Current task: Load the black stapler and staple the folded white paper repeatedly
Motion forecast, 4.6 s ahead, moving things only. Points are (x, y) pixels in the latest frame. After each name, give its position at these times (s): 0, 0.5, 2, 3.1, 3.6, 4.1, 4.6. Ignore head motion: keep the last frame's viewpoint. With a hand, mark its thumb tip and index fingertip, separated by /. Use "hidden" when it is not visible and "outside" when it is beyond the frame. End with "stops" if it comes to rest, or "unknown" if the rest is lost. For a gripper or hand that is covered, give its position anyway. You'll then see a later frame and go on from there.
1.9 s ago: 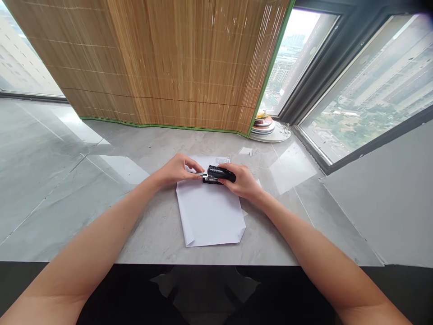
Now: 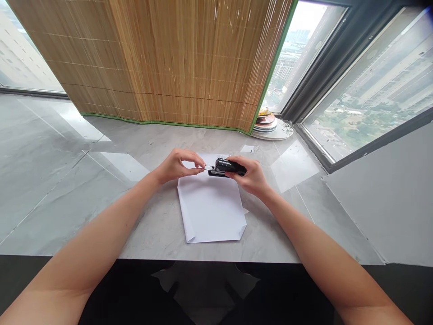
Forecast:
black stapler with orange button: (227, 168) (221, 177) (238, 164) (234, 165) (232, 166) (236, 165) (242, 158)
left hand: (206, 172)/(205, 171) (212, 179)/(211, 166) (221, 189)/(233, 179) unknown
right hand: (226, 173)/(224, 163) (220, 181)/(216, 173) (233, 164)/(227, 159) (230, 164)/(223, 163) (229, 166)/(224, 166) (226, 167)/(222, 167) (244, 155)/(239, 153)

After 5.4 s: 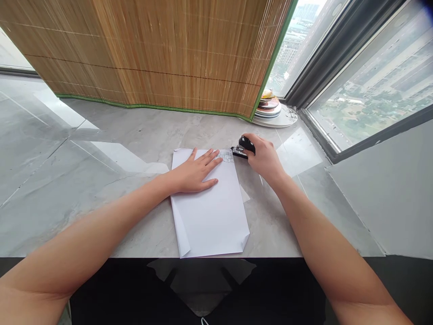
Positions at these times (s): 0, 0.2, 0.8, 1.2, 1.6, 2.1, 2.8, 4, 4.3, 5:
black stapler with orange button: (245, 147) (245, 147) (251, 141) (209, 170) (212, 174) (212, 174) (212, 174) (165, 168) (151, 172) (152, 171)
folded white paper: (208, 202) (208, 202) (208, 202) (208, 202) (208, 202) (208, 202) (208, 202) (158, 196) (146, 199) (146, 199)
left hand: (217, 181)/(224, 160) (217, 181)/(223, 159) (218, 181)/(222, 157) (168, 132)/(172, 133) (163, 132)/(161, 131) (164, 134)/(162, 133) (168, 138)/(169, 137) (64, 113)/(54, 126) (69, 113)/(61, 126) (77, 118)/(65, 125)
right hand: (246, 150)/(240, 139) (246, 150)/(241, 138) (249, 144)/(250, 141) (209, 177)/(207, 172) (272, 136)/(281, 148) (217, 160)/(209, 160) (271, 151)/(265, 148) (153, 147)/(162, 133) (137, 142)/(139, 136) (239, 142)/(252, 149)

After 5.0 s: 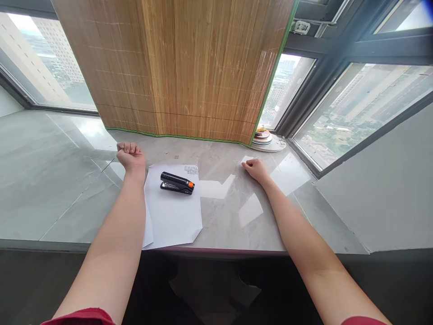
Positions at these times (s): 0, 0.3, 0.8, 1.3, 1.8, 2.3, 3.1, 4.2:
black stapler with orange button: (177, 183) (177, 183) (207, 182) (224, 178) (224, 181) (224, 181) (223, 182) (229, 175)
folded white paper: (172, 205) (172, 205) (204, 204) (223, 201) stops
left hand: (131, 145)/(124, 150) (140, 144)/(132, 148) (178, 153)/(173, 150) (207, 173)/(209, 173) (207, 173)/(209, 172) (208, 166)/(210, 165) (206, 163)/(208, 162) (201, 156)/(205, 152)
right hand: (244, 163)/(254, 168) (197, 174)/(204, 173) (211, 188)/(214, 188) (229, 182)/(227, 176) (238, 171)/(232, 174) (238, 177)/(234, 176) (232, 176)/(228, 173) (230, 180)/(231, 173)

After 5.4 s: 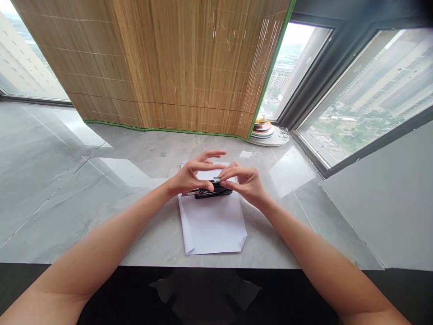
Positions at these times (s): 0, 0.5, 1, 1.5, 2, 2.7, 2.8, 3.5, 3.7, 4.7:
black stapler with orange button: (214, 189) (214, 189) (214, 189) (214, 189) (228, 172) (227, 172) (227, 172) (230, 173) (224, 181) (248, 173)
strip of staples: (217, 179) (252, 159) (250, 156) stops
strip of staples: (163, 154) (163, 153) (177, 146) (190, 150) (202, 166) (203, 169) (203, 170) hidden hidden hidden
left hand: (217, 185)/(224, 170) (164, 155)/(163, 154) (180, 148)/(180, 147) (198, 154)/(195, 149) (207, 167)/(206, 164) (210, 174)/(210, 171) (210, 174)/(210, 171) (213, 182)/(211, 170) (217, 193)/(219, 174) (206, 173)/(213, 169)
right hand: (222, 181)/(223, 180) (256, 162)/(253, 163) (253, 157)/(247, 158) (217, 195)/(210, 181) (230, 176)/(228, 169) (229, 176)/(228, 168) (230, 176)/(227, 168) (232, 178)/(229, 170) (226, 184)/(221, 177) (250, 176)/(245, 170)

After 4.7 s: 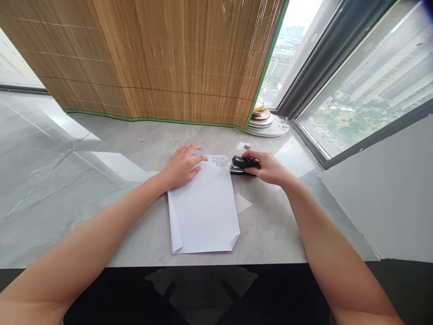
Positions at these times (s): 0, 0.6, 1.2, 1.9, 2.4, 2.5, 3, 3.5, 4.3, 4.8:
black stapler with orange button: (245, 165) (237, 166) (236, 164) (233, 165) (233, 166) (233, 166) (228, 169) (244, 157) (212, 179) (213, 179)
folded white paper: (203, 203) (205, 212) stops
left hand: (200, 167)/(207, 162) (218, 190)/(229, 178) (219, 191)/(229, 179) (220, 191)/(230, 177) (220, 191)/(230, 177) (221, 191)/(229, 177) (220, 191)/(227, 177) (219, 190)/(227, 173) (186, 157)/(197, 150) (157, 142)/(154, 144)
right hand: (247, 168)/(241, 162) (233, 166)/(224, 158) (233, 164)/(223, 161) (230, 165)/(220, 163) (230, 166)/(220, 164) (230, 167)/(219, 164) (227, 169)/(219, 168) (243, 161)/(236, 148) (213, 185)/(213, 181) (263, 152)/(271, 158)

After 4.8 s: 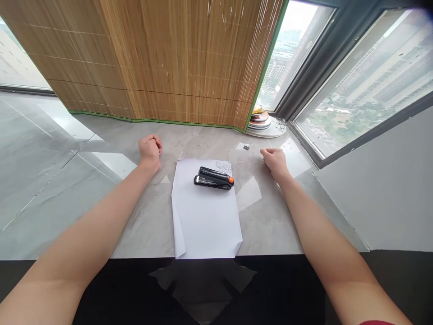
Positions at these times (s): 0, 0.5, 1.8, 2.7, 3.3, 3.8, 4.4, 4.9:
black stapler with orange button: (214, 178) (210, 176) (255, 178) (196, 171) (162, 170) (162, 170) (168, 170) (211, 170)
folded white paper: (206, 209) (206, 209) (206, 209) (181, 200) (154, 199) (154, 199) (159, 199) (204, 198)
left hand: (161, 143)/(158, 144) (163, 145)/(162, 145) (162, 147)/(163, 146) (104, 128)/(97, 142) (83, 127)/(85, 144) (90, 129)/(87, 143) (90, 128)/(87, 144) (189, 159)/(188, 161)
right hand: (262, 153)/(270, 158) (208, 185)/(202, 175) (252, 157)/(255, 157) (193, 153)/(192, 145) (216, 152)/(215, 158) (241, 156)/(237, 160) (174, 182)/(168, 167) (215, 179)/(211, 166)

